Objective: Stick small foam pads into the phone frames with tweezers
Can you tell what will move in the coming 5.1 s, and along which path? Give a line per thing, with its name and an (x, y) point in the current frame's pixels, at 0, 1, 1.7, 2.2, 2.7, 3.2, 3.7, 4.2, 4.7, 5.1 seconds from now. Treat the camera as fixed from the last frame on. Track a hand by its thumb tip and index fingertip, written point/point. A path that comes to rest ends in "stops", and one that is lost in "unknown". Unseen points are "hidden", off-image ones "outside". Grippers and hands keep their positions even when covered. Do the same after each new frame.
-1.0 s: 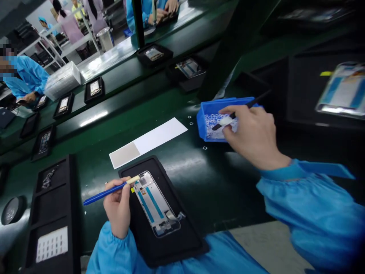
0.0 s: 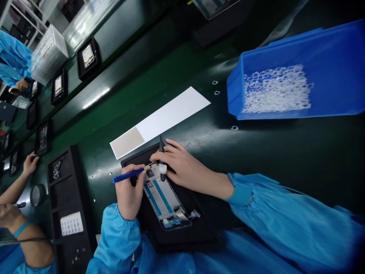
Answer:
blue pen-shaped tool with cream tip: (131, 174) (137, 180) (126, 179) (159, 183) (148, 142) (146, 143) (135, 151) (144, 153) stops
black tweezers with white wrap: (162, 160) (163, 160) (164, 161) (190, 134) (149, 114) (149, 116) (177, 151) (169, 155) stops
left hand: (143, 171)/(140, 168) (147, 173)/(147, 169) (125, 176)/(132, 176) (142, 180)/(150, 169) (135, 147)/(142, 136) (134, 148)/(142, 136) (136, 154)/(138, 155) (146, 160)/(147, 164) stops
right hand: (165, 163)/(151, 163) (166, 165)/(152, 164) (161, 163)/(153, 165) (174, 130)/(166, 132) (137, 119)/(143, 121) (137, 121)/(144, 122) (156, 154)/(167, 157) (153, 157)/(161, 162) stops

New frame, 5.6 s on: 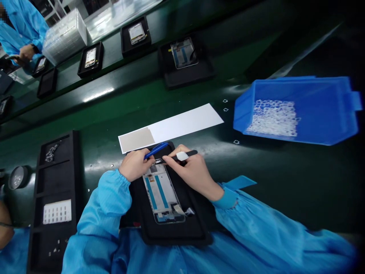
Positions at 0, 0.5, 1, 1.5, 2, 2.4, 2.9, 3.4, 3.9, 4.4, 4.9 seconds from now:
blue pen-shaped tool with cream tip: (155, 151) (153, 150) (144, 222) (87, 146) (124, 93) (161, 86) (148, 221) (140, 223) (110, 166) (111, 168) (113, 176)
black tweezers with white wrap: (181, 156) (176, 157) (191, 157) (219, 143) (165, 148) (167, 143) (207, 127) (182, 142) (176, 145) (172, 165) (173, 165)
black tray with phone frame: (167, 194) (167, 194) (166, 197) (127, 129) (94, 85) (82, 95) stops
black tray with phone frame: (185, 59) (185, 59) (185, 59) (185, 59) (185, 59) (177, 52) (178, 143) (166, 192) (166, 188) (167, 191) (167, 191)
left hand: (151, 160)/(151, 161) (152, 160)/(152, 161) (139, 218)/(134, 198) (104, 146)/(99, 138) (125, 98)/(123, 91) (155, 89)/(155, 87) (141, 199)/(146, 191) (147, 219)/(147, 214) (111, 168)/(112, 168) (134, 168)/(132, 165) (115, 164)/(130, 173)
right hand: (165, 155)/(170, 161) (162, 157)/(169, 164) (177, 151)/(173, 151) (207, 132)/(192, 124) (167, 153)/(152, 141) (169, 151)/(154, 139) (195, 125)/(191, 114) (167, 147)/(168, 133) (164, 148)/(161, 136) (154, 169)/(150, 156) (154, 173)/(151, 158)

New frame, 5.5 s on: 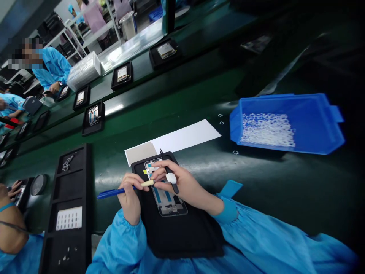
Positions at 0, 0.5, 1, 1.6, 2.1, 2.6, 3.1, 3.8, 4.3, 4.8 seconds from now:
blue pen-shaped tool with cream tip: (125, 190) (127, 181) (132, 177) (118, 183) (137, 163) (139, 164) (146, 166) (154, 173) (129, 168) (170, 184)
black tweezers with white wrap: (170, 174) (174, 169) (175, 173) (287, 129) (176, 155) (174, 161) (174, 166) (174, 165) (173, 166) (197, 152)
left hand: (124, 180)/(140, 189) (139, 177)/(136, 177) (141, 176)/(138, 176) (132, 176)/(128, 177) (149, 162)/(146, 161) (152, 164)/(150, 163) (159, 167)/(158, 166) (163, 169)/(163, 168) (139, 164)/(146, 166) (155, 176)/(161, 170)
right hand: (154, 185)/(151, 167) (158, 177)/(155, 161) (159, 181)/(155, 165) (245, 130)/(251, 115) (174, 159)/(164, 154) (174, 166)/(161, 158) (179, 170)/(163, 163) (177, 168)/(164, 164) (176, 170)/(163, 165) (185, 148)/(174, 141)

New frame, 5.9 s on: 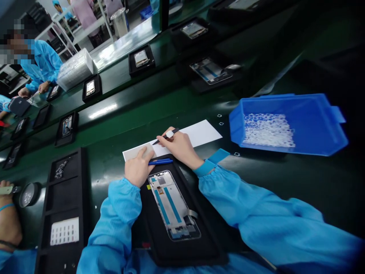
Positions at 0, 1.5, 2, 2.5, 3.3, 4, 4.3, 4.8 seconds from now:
blue pen-shaped tool with cream tip: (159, 162) (157, 163) (158, 163) (158, 164) (163, 166) (160, 164) (129, 194) (122, 219)
black tweezers with white wrap: (167, 136) (186, 163) (186, 163) (186, 163) (192, 164) (181, 174) (206, 166) (230, 165)
black tray with phone frame: (176, 212) (176, 212) (176, 212) (176, 212) (176, 212) (176, 212) (174, 208) (167, 193)
left hand: (151, 164)/(153, 153) (160, 169)/(159, 173) (160, 169)/(159, 173) (160, 169)/(159, 174) (160, 172)/(159, 172) (161, 171)/(160, 171) (138, 194)/(136, 184) (129, 199)/(120, 180)
right hand: (158, 137)/(163, 139) (169, 164)/(176, 170) (170, 164)/(178, 172) (170, 164)/(178, 173) (174, 165)/(181, 174) (169, 173)/(174, 177) (187, 161)/(186, 164) (211, 154)/(196, 147)

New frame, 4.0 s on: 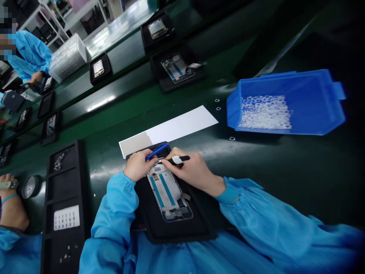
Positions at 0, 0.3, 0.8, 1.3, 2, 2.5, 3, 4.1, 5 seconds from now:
blue pen-shaped tool with cream tip: (156, 152) (125, 182) (119, 204) (90, 110) (151, 109) (103, 143) (62, 172) (51, 159) (106, 168)
black tweezers with white wrap: (175, 160) (199, 150) (222, 148) (172, 152) (176, 142) (193, 137) (160, 140) hidden (156, 149)
black tray with phone frame: (169, 194) (169, 193) (162, 180) (97, 103) (87, 112) stops
black tray with phone frame: (176, 69) (176, 69) (176, 69) (176, 69) (161, 81) (175, 208) (168, 189) stops
left hand: (156, 159)/(155, 159) (134, 181)/(132, 173) (125, 186)/(116, 169) (100, 113)/(97, 112) (145, 115)/(147, 111) outside/(163, 260) (64, 176)/(69, 174) (61, 164)/(59, 165) (108, 174)/(107, 171)
right hand: (164, 160)/(168, 163) (181, 147)/(180, 150) (204, 138)/(190, 133) (167, 150)/(156, 143) (172, 141)/(162, 134) (177, 134)/(176, 126) (154, 143)/(151, 137) unknown

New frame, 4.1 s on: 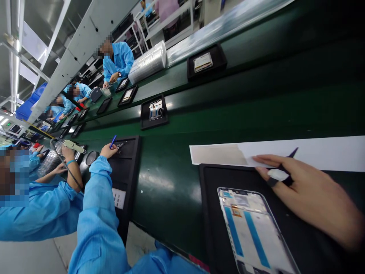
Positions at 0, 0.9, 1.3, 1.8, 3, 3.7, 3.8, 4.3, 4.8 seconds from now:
blue pen-shaped tool with cream tip: (113, 142) (160, 169) (181, 186) (168, 173) (202, 207) (207, 202) (206, 201) (203, 203) (200, 198)
black tweezers with white wrap: hidden (264, 178) (201, 179) (239, 188) (344, 249) (332, 252) (331, 252) (329, 251) hidden
left hand: (118, 148)/(116, 148) (160, 176)/(160, 173) (176, 182)/(178, 180) (168, 175)/(168, 172) (230, 214)/(214, 209) (231, 211)/(211, 203) (232, 212)/(211, 203) (232, 209)/(213, 205) (229, 203)/(215, 199)

